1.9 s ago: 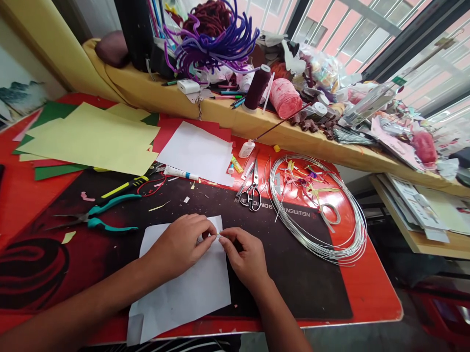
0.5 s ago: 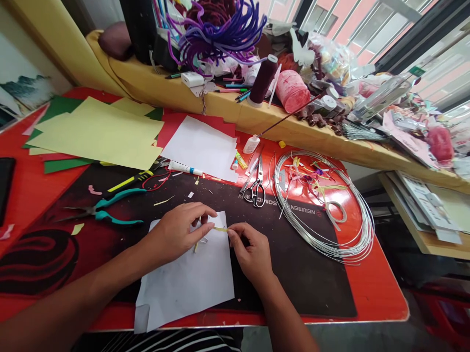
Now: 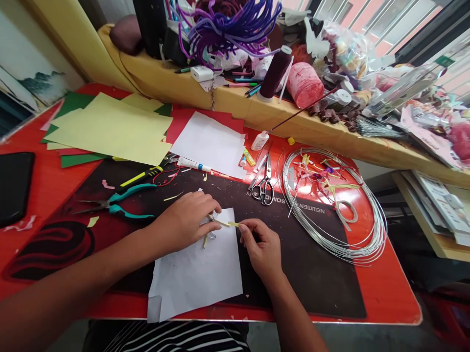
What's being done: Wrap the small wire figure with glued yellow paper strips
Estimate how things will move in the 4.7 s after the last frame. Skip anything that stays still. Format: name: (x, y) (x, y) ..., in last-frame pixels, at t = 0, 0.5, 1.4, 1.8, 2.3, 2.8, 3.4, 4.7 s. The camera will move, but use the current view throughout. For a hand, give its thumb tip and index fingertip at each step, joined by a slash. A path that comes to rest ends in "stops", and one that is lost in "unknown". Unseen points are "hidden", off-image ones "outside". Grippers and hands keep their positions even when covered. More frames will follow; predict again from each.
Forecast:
small wire figure with yellow-wrapped limbs: (209, 232) (209, 235) (223, 233) (229, 237) (230, 240) (231, 241) (231, 243) (229, 233)
short yellow paper strip: (231, 224) (231, 225) (240, 223) stops
left hand: (218, 222)/(217, 217) (219, 221)/(219, 220) (230, 220)/(226, 223) (233, 224)/(230, 227) (231, 229)/(229, 229) (232, 229)/(230, 231) (233, 230)/(230, 232) (233, 229)/(234, 215)

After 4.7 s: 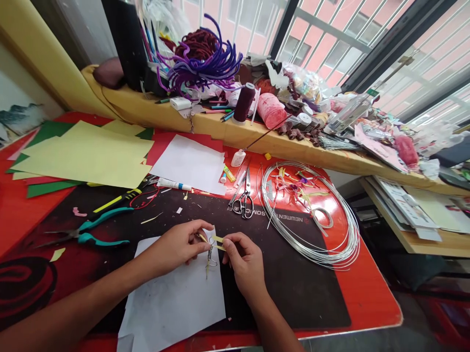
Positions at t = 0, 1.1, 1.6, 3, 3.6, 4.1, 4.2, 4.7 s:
small wire figure with yellow-wrapped limbs: (209, 250) (213, 258) (209, 238) (211, 233) stops
short yellow paper strip: (218, 239) (222, 237) (231, 232) (212, 249) stops
left hand: (212, 246)/(215, 231) (214, 257)/(215, 251) (213, 240)/(210, 230) (215, 231)/(212, 224) (216, 232)/(213, 226) stops
right hand: (225, 238)/(221, 246) (228, 236)/(224, 242) (238, 233)/(234, 242) (215, 246)/(220, 255) (216, 244)/(219, 254) stops

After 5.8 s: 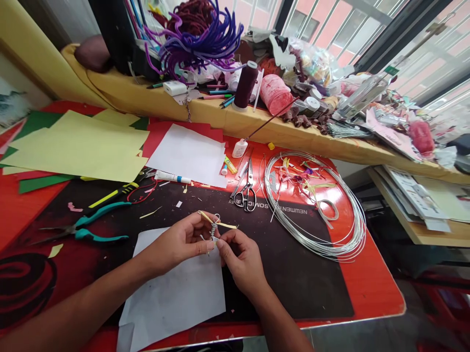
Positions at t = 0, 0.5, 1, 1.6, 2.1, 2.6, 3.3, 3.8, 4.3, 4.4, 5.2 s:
small wire figure with yellow-wrapped limbs: (214, 230) (213, 229) (205, 223) (209, 229) stops
short yellow paper strip: (214, 241) (213, 241) (212, 236) (210, 242) (210, 243) (209, 244) (207, 244) (209, 246) stops
left hand: (217, 241)/(219, 222) (216, 243)/(214, 225) (211, 235)/(208, 218) (216, 239)/(212, 223) (214, 239)/(213, 222) (214, 241)/(215, 226) stops
right hand: (218, 240)/(220, 248) (216, 241)/(218, 251) (223, 239)/(223, 244) (215, 245)/(209, 248) (214, 245)/(206, 245) (214, 245)/(206, 248) stops

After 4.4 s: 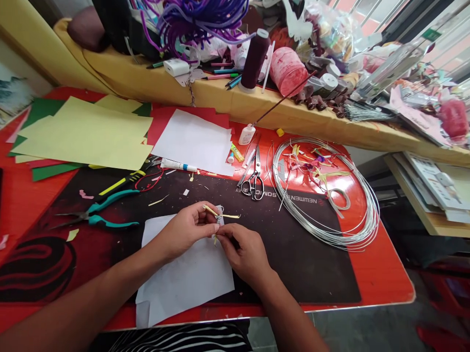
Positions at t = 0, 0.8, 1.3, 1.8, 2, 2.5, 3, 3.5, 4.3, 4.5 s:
small wire figure with yellow-wrapped limbs: (219, 220) (218, 220) (218, 220) (218, 221) (217, 221) (216, 220) (214, 212) (217, 214) (219, 218) (220, 221)
short yellow paper strip: (214, 237) (215, 236) (215, 236) (215, 234) (215, 233) (214, 233) (219, 222) (222, 225) (221, 229) (221, 231)
left hand: (222, 228)/(220, 215) (222, 226)/(219, 215) (221, 227)/(219, 217) (221, 227)/(218, 218) (221, 225)/(218, 216) (221, 226)/(218, 216) (218, 215)/(214, 206) (220, 219)/(215, 209) (222, 225)/(218, 213) (223, 227)/(220, 215)
right hand: (220, 235)/(213, 236) (221, 236)/(214, 236) (221, 236)/(213, 237) (221, 236)/(214, 238) (221, 235)/(215, 237) (222, 234)/(215, 240) (228, 230)/(224, 232) stops

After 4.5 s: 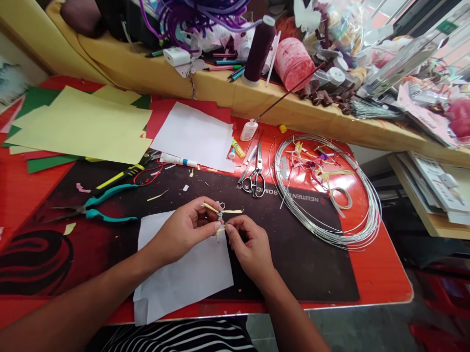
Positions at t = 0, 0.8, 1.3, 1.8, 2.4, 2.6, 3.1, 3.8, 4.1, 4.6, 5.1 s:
right hand: (227, 225)/(225, 231) (228, 224)/(221, 232) (227, 225)/(224, 233) (227, 224)/(222, 234) (228, 223)/(224, 233) (232, 222)/(225, 225) (230, 223)/(224, 222) (232, 223)/(225, 223) (229, 225)/(221, 227) (232, 222)/(222, 222) (231, 221)/(224, 220)

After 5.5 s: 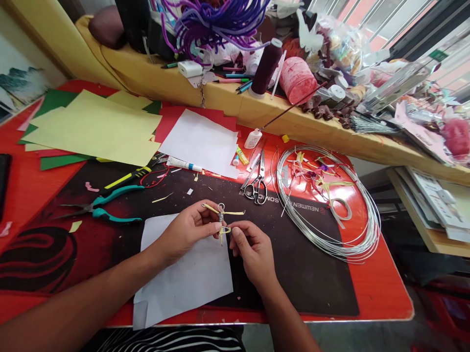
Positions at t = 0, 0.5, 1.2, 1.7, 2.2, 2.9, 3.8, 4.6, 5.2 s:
short yellow paper strip: (225, 230) (225, 232) (225, 232) (225, 233) (225, 230) (218, 237) (218, 232) (221, 227) (225, 233)
right hand: (233, 227)/(226, 231) (230, 228)/(227, 237) (230, 229)/(227, 239) (230, 230)/(228, 238) (233, 231)/(230, 232) (223, 238)/(214, 240) (224, 235)/(216, 235) (236, 229)/(230, 227) (232, 230)/(227, 236)

